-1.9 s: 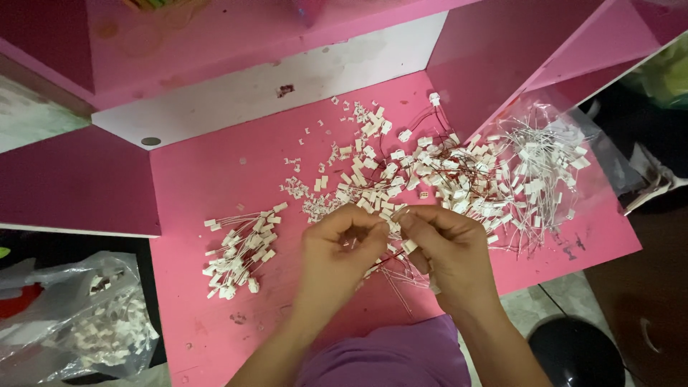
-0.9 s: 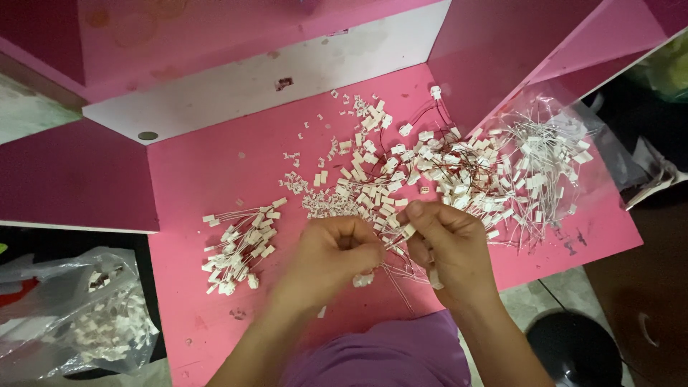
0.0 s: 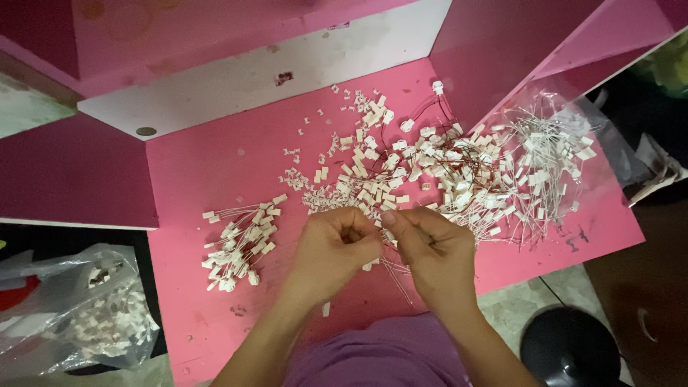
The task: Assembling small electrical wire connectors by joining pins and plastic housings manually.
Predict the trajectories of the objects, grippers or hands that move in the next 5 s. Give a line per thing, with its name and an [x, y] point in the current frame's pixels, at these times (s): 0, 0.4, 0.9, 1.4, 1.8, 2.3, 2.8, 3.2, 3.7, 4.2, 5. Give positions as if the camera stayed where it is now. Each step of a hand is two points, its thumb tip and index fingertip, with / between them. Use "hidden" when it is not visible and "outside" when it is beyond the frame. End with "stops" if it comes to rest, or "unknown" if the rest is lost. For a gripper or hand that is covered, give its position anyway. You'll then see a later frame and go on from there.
white-wire connector assembly: [327, 307] [384, 234] [336, 296] [383, 265] [354, 265] [365, 251] [387, 255] [379, 254] [368, 255] [380, 242] [376, 246]
left hand: [377, 241]/[372, 245] [377, 245]/[372, 246] [371, 236]/[374, 241] [331, 230]/[328, 222] [336, 217]/[337, 214] [364, 234]/[365, 222] [307, 211]/[306, 210] [336, 221]/[333, 215] [374, 232]/[374, 224] [372, 244]/[377, 227] [372, 249]/[375, 237]
right hand: [390, 218]/[386, 220] [391, 214]/[382, 224] [393, 225]/[379, 225] [418, 241]/[408, 246] [383, 241]/[377, 248] [380, 232]/[371, 234] [423, 223]/[412, 231] [411, 221]/[399, 234] [386, 230]/[376, 234] [395, 231]/[390, 234] [384, 233]/[386, 236]

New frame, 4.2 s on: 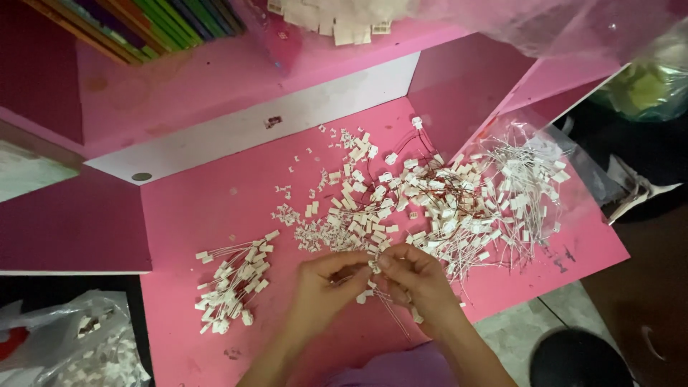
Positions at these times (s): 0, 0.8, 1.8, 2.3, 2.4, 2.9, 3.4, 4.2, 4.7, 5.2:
red-wire connector with white plug: hidden hidden [349, 300] [388, 271] [382, 273] [362, 299] [355, 309] [335, 340] [329, 336] [324, 331]
left hand: [365, 273]/[369, 256] [365, 278]/[368, 266] [350, 285]/[348, 292] [362, 273]/[366, 279] [369, 271]/[373, 269] [360, 247]/[367, 247] [374, 264]/[376, 257] [375, 275]/[381, 274] [375, 279]/[380, 275] [362, 278]/[366, 283]
right hand: [387, 259]/[382, 262] [376, 261]/[378, 264] [357, 296]/[354, 304] [398, 265]/[396, 279] [388, 266]/[383, 270] [369, 299]/[366, 298] [407, 252]/[401, 255] [396, 257]/[386, 260] [394, 257]/[386, 259] [396, 265]/[378, 257]

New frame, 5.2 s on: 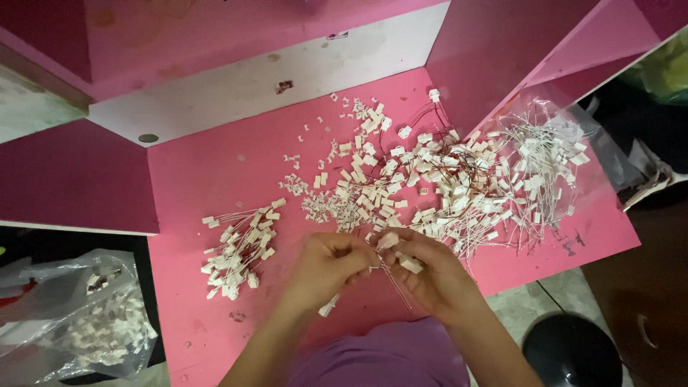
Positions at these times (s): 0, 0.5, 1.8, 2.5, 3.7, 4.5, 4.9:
red-wire connector with white plug: [328, 306] [331, 300] [333, 318] [347, 296] hidden hidden hidden
small cream plastic housing: [410, 264] [388, 250] [405, 231] [399, 235] [390, 237] [398, 231] [391, 239]
left hand: [368, 256]/[372, 261] [375, 246]/[379, 252] [380, 264]/[384, 269] [377, 250]/[383, 256] [379, 251]/[375, 255] [382, 240]/[380, 246] [375, 248]/[380, 248]
right hand: [404, 244]/[385, 235] [400, 255]/[385, 237] [415, 236]/[399, 217] [407, 240]/[395, 223] [394, 245]/[386, 227] [403, 237]/[392, 220] [406, 233]/[397, 229]

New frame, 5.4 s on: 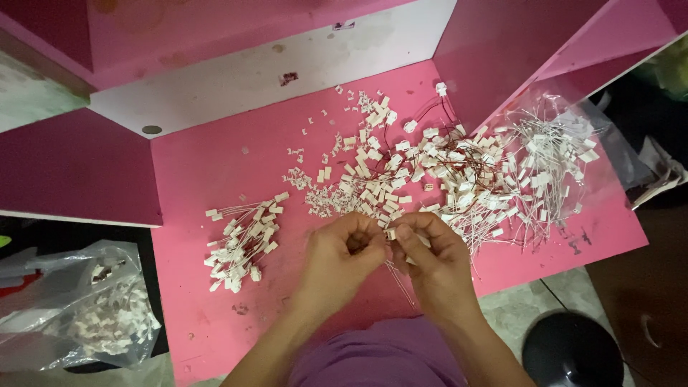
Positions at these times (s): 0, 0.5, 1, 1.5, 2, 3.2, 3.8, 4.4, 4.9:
red-wire connector with white plug: hidden [362, 244] [370, 259] [349, 273] [368, 263] [372, 262] [360, 266] [349, 258] [340, 316]
white-wire connector with white plug: hidden hidden hidden hidden hidden hidden hidden [372, 224] [378, 239]
small cream plastic housing: [392, 233] [389, 234] [400, 246] [373, 252] hidden hidden [389, 250] [381, 244] [392, 267]
left hand: [381, 243]/[379, 243] [358, 223]/[360, 222] [322, 217]/[317, 209] [320, 215]/[321, 202] [356, 230]/[363, 213] [376, 244]/[374, 230] [348, 180]/[346, 174] [368, 211]/[371, 212] [366, 222]/[382, 223]
right hand: [404, 231]/[399, 224] [401, 230]/[393, 229] [405, 236]/[398, 244] [374, 241]/[369, 248] [371, 226]/[364, 220] [389, 236]/[387, 238] [392, 235]/[387, 245] [379, 225]/[371, 228] [389, 245]/[375, 247]

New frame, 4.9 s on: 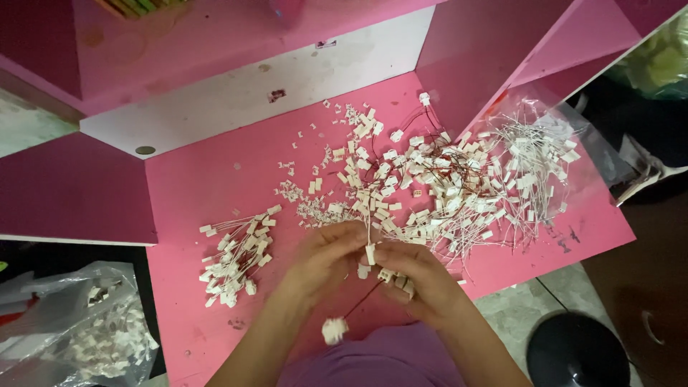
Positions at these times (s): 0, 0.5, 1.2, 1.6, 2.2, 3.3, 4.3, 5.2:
red-wire connector with white plug: [337, 328] [334, 346] [355, 316] [359, 309] [356, 301] hidden hidden hidden
white-wire connector with white plug: [371, 249] [361, 261] [372, 249] [369, 252] [380, 249] [361, 300] [365, 309] [369, 260]
small cream plastic housing: [386, 276] [388, 286] [393, 304] [394, 298] [403, 275] [397, 263] [400, 250] [413, 283]
left hand: [358, 233]/[374, 234] [361, 215]/[368, 214] [370, 220]/[369, 227] [365, 216]/[366, 221] [364, 228]/[365, 229] [376, 275]/[380, 284] [376, 258]/[382, 249] [364, 235]/[361, 255]
right hand: [382, 255]/[369, 257] [356, 291]/[356, 307] [393, 285]/[385, 254] [393, 279]/[387, 253] [401, 250]/[393, 242] [403, 253]/[397, 245] [416, 234]/[399, 238] [383, 279]/[378, 258]

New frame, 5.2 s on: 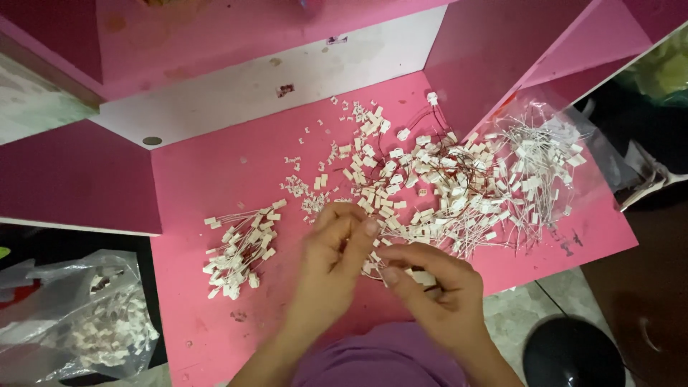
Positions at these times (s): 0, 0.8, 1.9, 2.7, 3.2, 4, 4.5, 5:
red-wire connector with white plug: hidden [380, 298] hidden [370, 272] [375, 265] [374, 263] [352, 264] [369, 262]
white-wire connector with white plug: [378, 253] hidden hidden hidden hidden [352, 266] [337, 276] [341, 276]
small cream plastic housing: [421, 277] [415, 257] [395, 251] [392, 243] [391, 239] [412, 233] hidden hidden
left hand: [374, 228]/[370, 248] [388, 265]/[382, 257] [384, 253]/[386, 244] [379, 244]/[381, 239] [381, 238]/[379, 230] [315, 222]/[315, 218] [368, 210]/[369, 203] [382, 223]/[389, 212]
right hand: [392, 273]/[387, 252] [429, 239]/[408, 251] [399, 231]/[390, 251] [398, 225]/[388, 244] [396, 220]/[387, 241] [418, 218]/[410, 230] [378, 227]/[370, 235] [396, 221]/[396, 228]

